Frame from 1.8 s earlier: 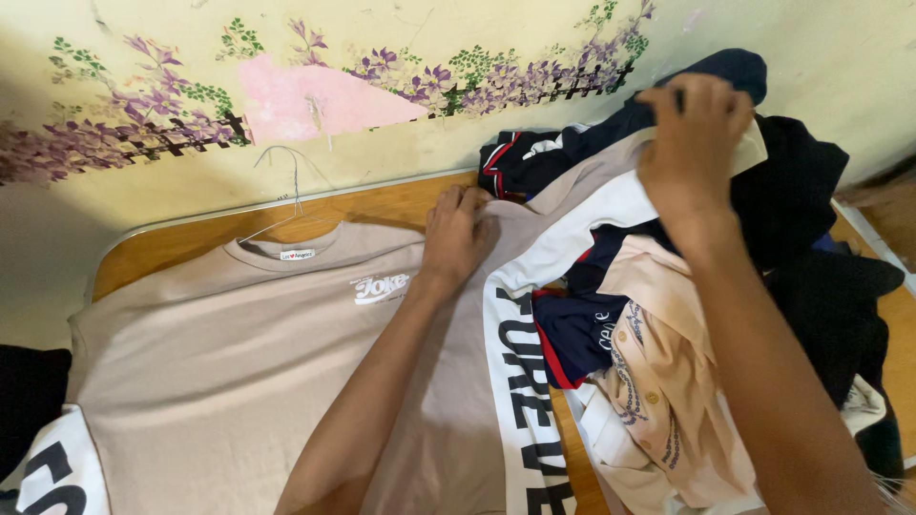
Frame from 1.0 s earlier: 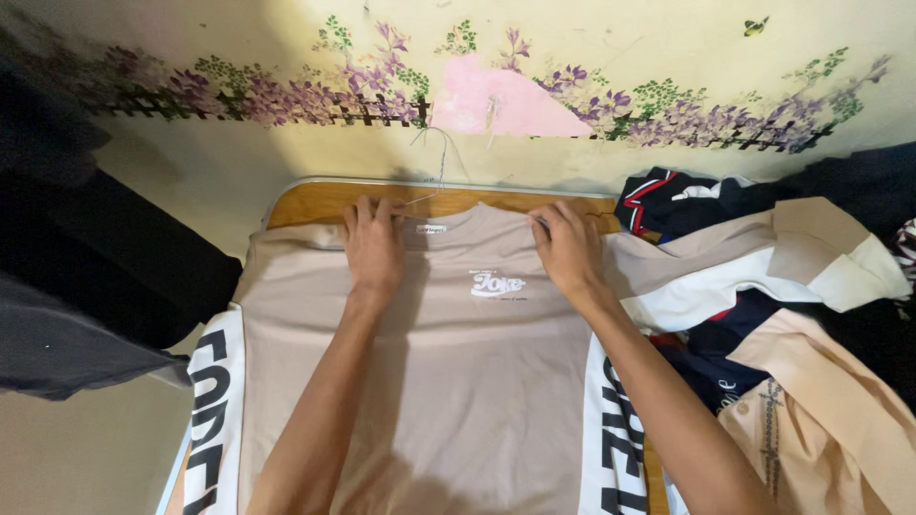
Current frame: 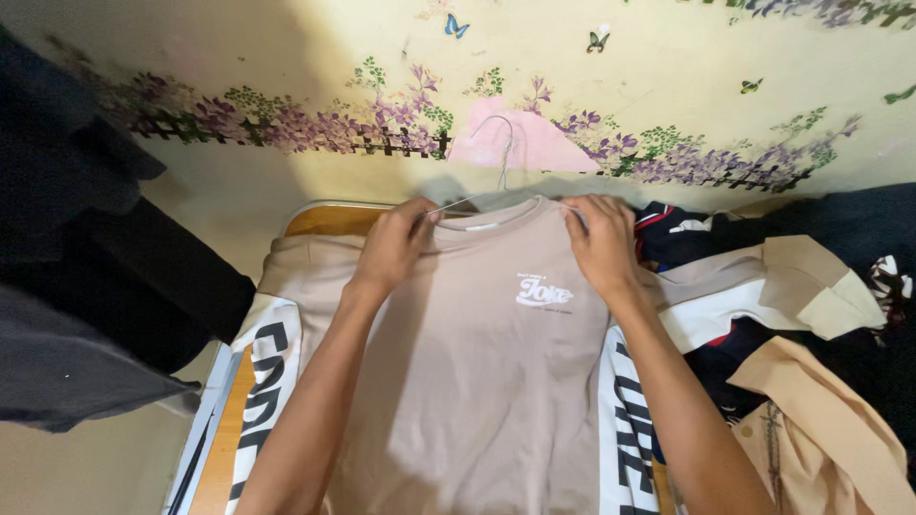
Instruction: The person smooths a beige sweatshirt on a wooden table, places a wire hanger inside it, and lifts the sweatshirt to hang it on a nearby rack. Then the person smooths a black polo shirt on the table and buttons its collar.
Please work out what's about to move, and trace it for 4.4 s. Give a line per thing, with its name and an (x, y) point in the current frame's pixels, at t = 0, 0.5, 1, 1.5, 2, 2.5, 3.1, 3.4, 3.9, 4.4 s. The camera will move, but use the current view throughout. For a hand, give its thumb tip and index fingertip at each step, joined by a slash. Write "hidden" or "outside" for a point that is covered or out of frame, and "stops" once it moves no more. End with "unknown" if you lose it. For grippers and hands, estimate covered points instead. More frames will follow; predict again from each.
beige sweatshirt: (465, 365) (470, 348) (479, 352) (476, 344) (473, 349) (460, 342) (443, 324) (452, 325) (469, 304) (467, 287)
wire hanger: (502, 186) (553, 145) (555, 141) (548, 131) (507, 147) (491, 131) (378, 112) (407, 120) (490, 77) (504, 33)
left hand: (435, 219)/(434, 216) (404, 239)/(386, 232) (285, 219)/(283, 207) (442, 182)/(438, 170) (435, 174)/(428, 173) (411, 153)/(409, 151) (361, 129)/(359, 126) (391, 134)/(389, 129) (417, 130)/(407, 101) (393, 120)/(374, 101)
right hand: (564, 212)/(565, 204) (588, 182)/(591, 174) (601, 169)/(599, 162) (598, 159)/(592, 154) (556, 169)/(550, 162) (569, 175)/(571, 161) (583, 192)/(598, 191) (604, 161)/(601, 148) (598, 103)/(599, 94) (606, 62)/(592, 58)

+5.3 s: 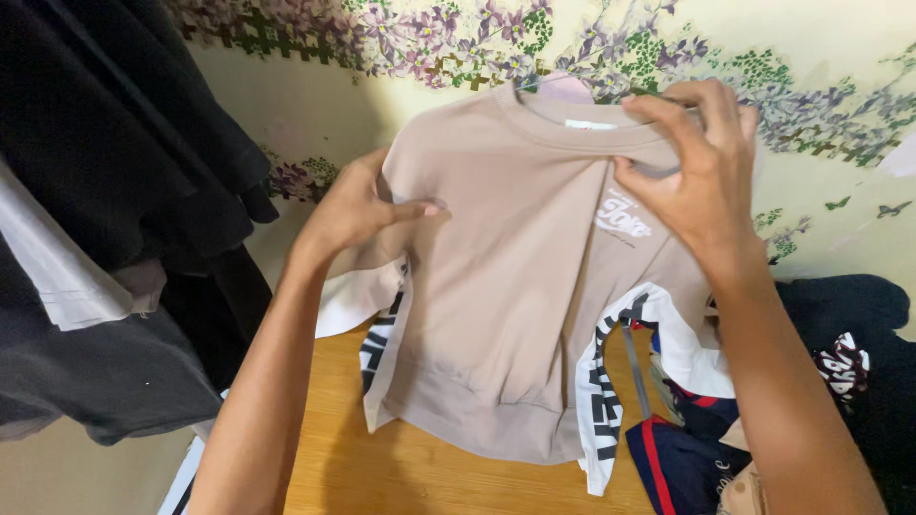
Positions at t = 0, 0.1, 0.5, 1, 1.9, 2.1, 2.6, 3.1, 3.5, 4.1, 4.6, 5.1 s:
beige sweatshirt: (515, 272) (525, 251) (535, 230) (505, 262) (488, 269) (476, 264) (472, 249) (493, 245) (496, 280) (503, 282) (504, 271) (518, 271)
wire hanger: (580, 72) (627, 66) (649, 53) (535, 89) (466, 120) (437, 110) (382, 94) (449, 92) (515, 131) (527, 144) (529, 119) (544, 99)
left hand: (435, 213)/(419, 162) (418, 219)/(410, 186) (367, 182)/(364, 136) (482, 114)/(476, 111) (477, 119)/(465, 136) (446, 107)/(438, 129) (394, 88)/(391, 114) (460, 96)/(453, 118) (522, 133)/(510, 146) (537, 148)/(519, 160) (478, 160)/(447, 131) (442, 121)/(431, 115)
right hand: (626, 163)/(638, 114) (655, 153)/(677, 107) (664, 154)/(689, 110) (563, 184)/(599, 94) (611, 190)/(611, 182) (602, 228)/(615, 208) (707, 244)/(718, 244) (707, 221)/(689, 175) (610, 247)/(604, 176) (614, 192)/(607, 174) (620, 171)/(623, 161) (612, 198)/(628, 164)

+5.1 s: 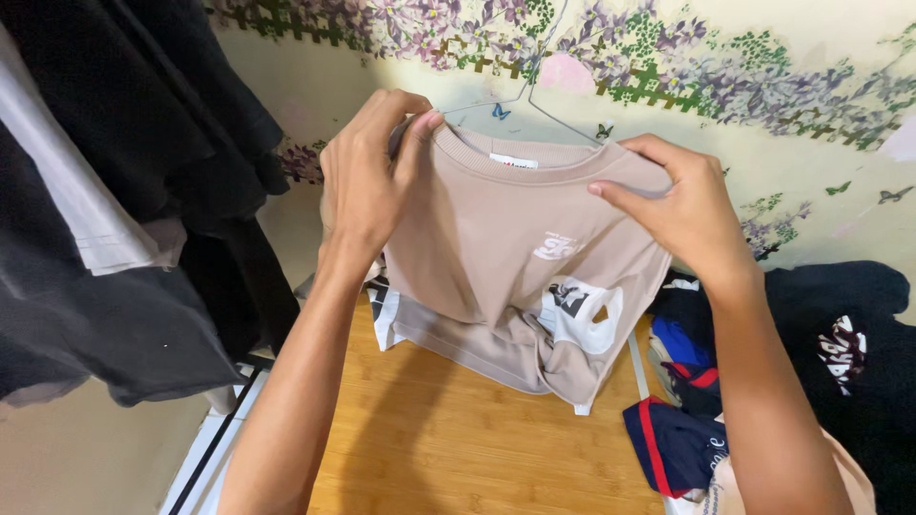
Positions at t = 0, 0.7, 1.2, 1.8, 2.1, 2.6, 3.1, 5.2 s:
beige sweatshirt: (508, 257) (532, 233) (517, 242) (525, 200) (529, 184) (504, 220) (334, 252) outside
wire hanger: (528, 94) (615, 44) (529, 79) (435, 47) (414, 22) (532, 14) outside hidden
left hand: (432, 115)/(423, 111) (436, 119)/(416, 114) (435, 108)/(419, 122) (378, 92)/(376, 108) (374, 64)/(369, 83) (385, 66)/(369, 79) (44, 34)/(13, 44) outside
right hand: (596, 187)/(610, 155) (706, 97)/(720, 85) (609, 185)/(654, 145) (676, 186)/(669, 187) (716, 152)/(719, 104) (703, 81)/(706, 75) (490, 42)/(509, 45) unknown

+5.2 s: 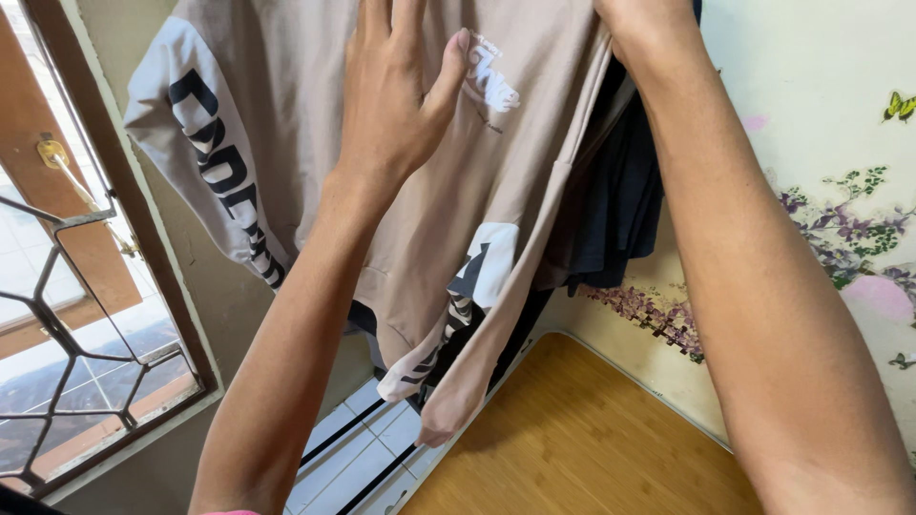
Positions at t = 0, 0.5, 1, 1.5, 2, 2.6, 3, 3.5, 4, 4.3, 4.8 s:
beige sweatshirt: (415, 186) (421, 199) (382, 155) (414, 159) (433, 171) (460, 177) (461, 170) (456, 179) (430, 186) (422, 192) (381, 207)
left hand: (457, 43)/outside (473, 64)/outside (563, 78)/outside (674, 238)/(662, 195) (679, 329)/(646, 312) (760, 383)/(744, 369) (753, 342)/(776, 328) (665, 307)/(638, 310) (607, 334)/(611, 328) (558, 346)/(550, 343) (366, 303)/(380, 299)

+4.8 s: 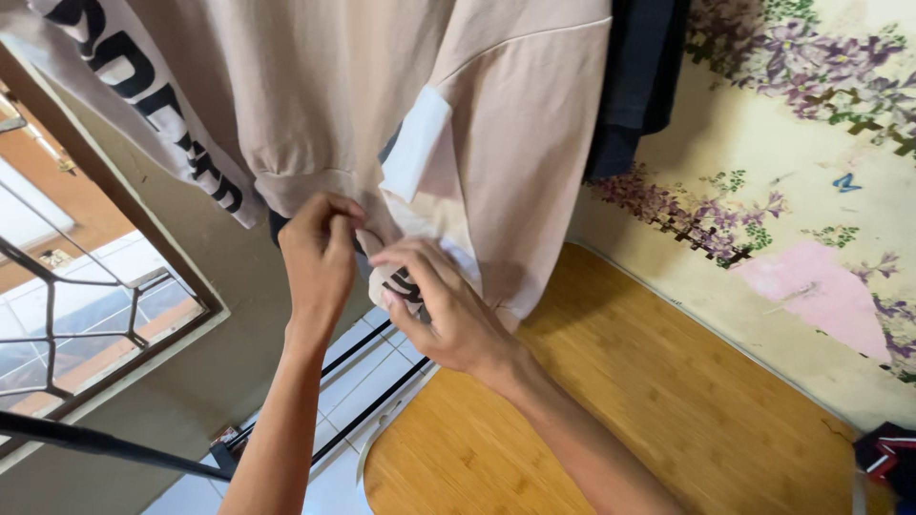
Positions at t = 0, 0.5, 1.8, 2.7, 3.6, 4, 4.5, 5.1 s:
beige sweatshirt: (365, 114) (440, 115) (447, 247) stops
black polo shirt with red and white trim: (890, 458) (890, 458) (890, 458) (890, 458) outside outside (867, 441) (814, 442)
left hand: (343, 215)/(358, 211) (281, 136)/(290, 155) (710, 259)/(720, 237) outside (901, 476)/(886, 473) (901, 406)/(894, 407) (845, 366)/(844, 362) (793, 469)/(798, 440)
right hand: (394, 302)/(388, 266) (405, 252)/(432, 237) (797, 341)/(761, 330) outside outside outside outside (843, 460)/(875, 436)

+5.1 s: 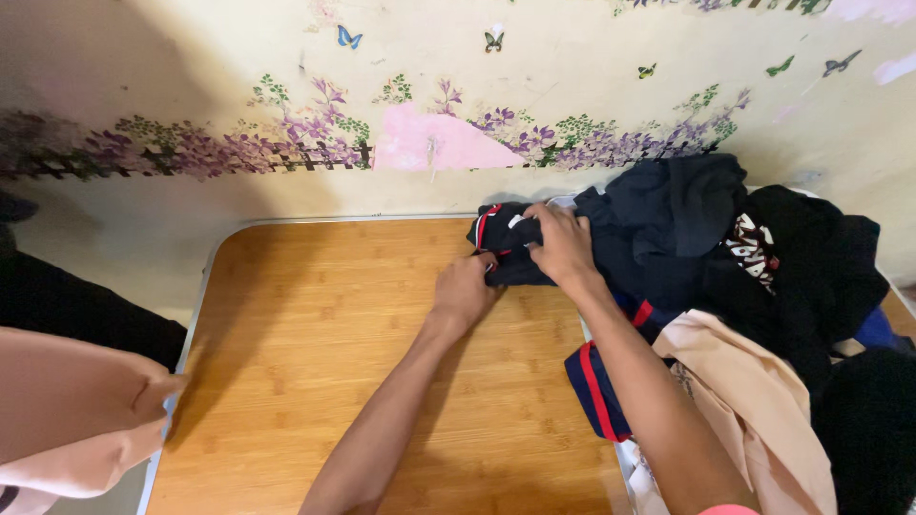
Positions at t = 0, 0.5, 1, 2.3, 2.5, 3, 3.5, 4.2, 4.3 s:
black polo shirt with red and white trim: (522, 243) (558, 232) (498, 231) (480, 231) (461, 227) (440, 234) (418, 234) (442, 270) (446, 270)
left hand: (506, 290)/(497, 265) (459, 263)/(470, 230) (344, 236)/(346, 210) (367, 247)/(365, 215) (313, 237)/(316, 202) (287, 243)/(280, 208) (435, 261)/(421, 243) (389, 291)/(381, 289) (369, 297)/(363, 296)
right hand: (531, 248)/(530, 217) (613, 200)/(613, 174) (648, 187)/(643, 157) (585, 216)/(574, 175) (579, 213)/(570, 176) (561, 233)/(560, 187) (458, 272)/(427, 230) (533, 215)/(516, 195) (558, 210)/(545, 185)

